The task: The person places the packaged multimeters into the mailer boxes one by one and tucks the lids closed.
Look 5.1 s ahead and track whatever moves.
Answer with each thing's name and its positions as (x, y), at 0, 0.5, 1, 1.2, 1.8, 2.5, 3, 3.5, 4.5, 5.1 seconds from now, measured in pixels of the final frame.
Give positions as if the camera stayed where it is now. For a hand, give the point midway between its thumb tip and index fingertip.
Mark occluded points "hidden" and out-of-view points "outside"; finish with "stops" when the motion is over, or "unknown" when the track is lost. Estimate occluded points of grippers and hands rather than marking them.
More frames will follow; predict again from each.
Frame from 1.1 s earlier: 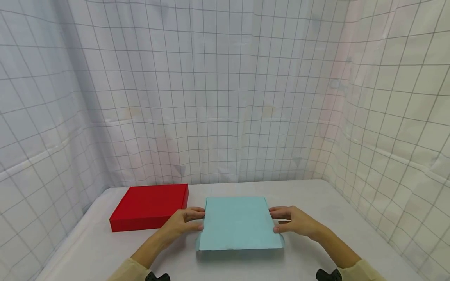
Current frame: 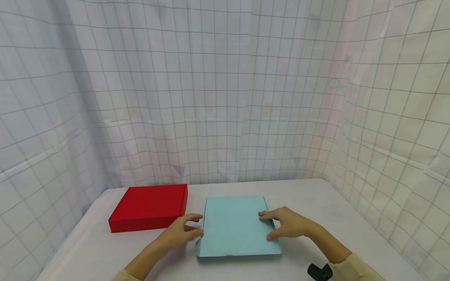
left hand: (197, 224) (193, 239) (193, 240) (193, 242) (194, 244) (194, 242) (204, 227) (207, 232) stops
right hand: (255, 227) (255, 228) (254, 227) (254, 227) (254, 227) (254, 228) (254, 226) (260, 224) (270, 242) (271, 248)

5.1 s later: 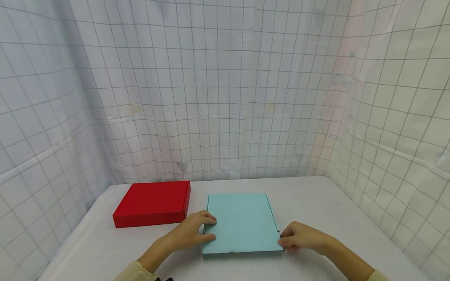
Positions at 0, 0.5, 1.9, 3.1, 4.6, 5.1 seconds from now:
light blue mailer box: (241, 222) (241, 222) (240, 223) (239, 220) (239, 219) (239, 211)
right hand: (273, 245) (273, 245) (259, 232) (258, 233) (257, 231) (255, 222)

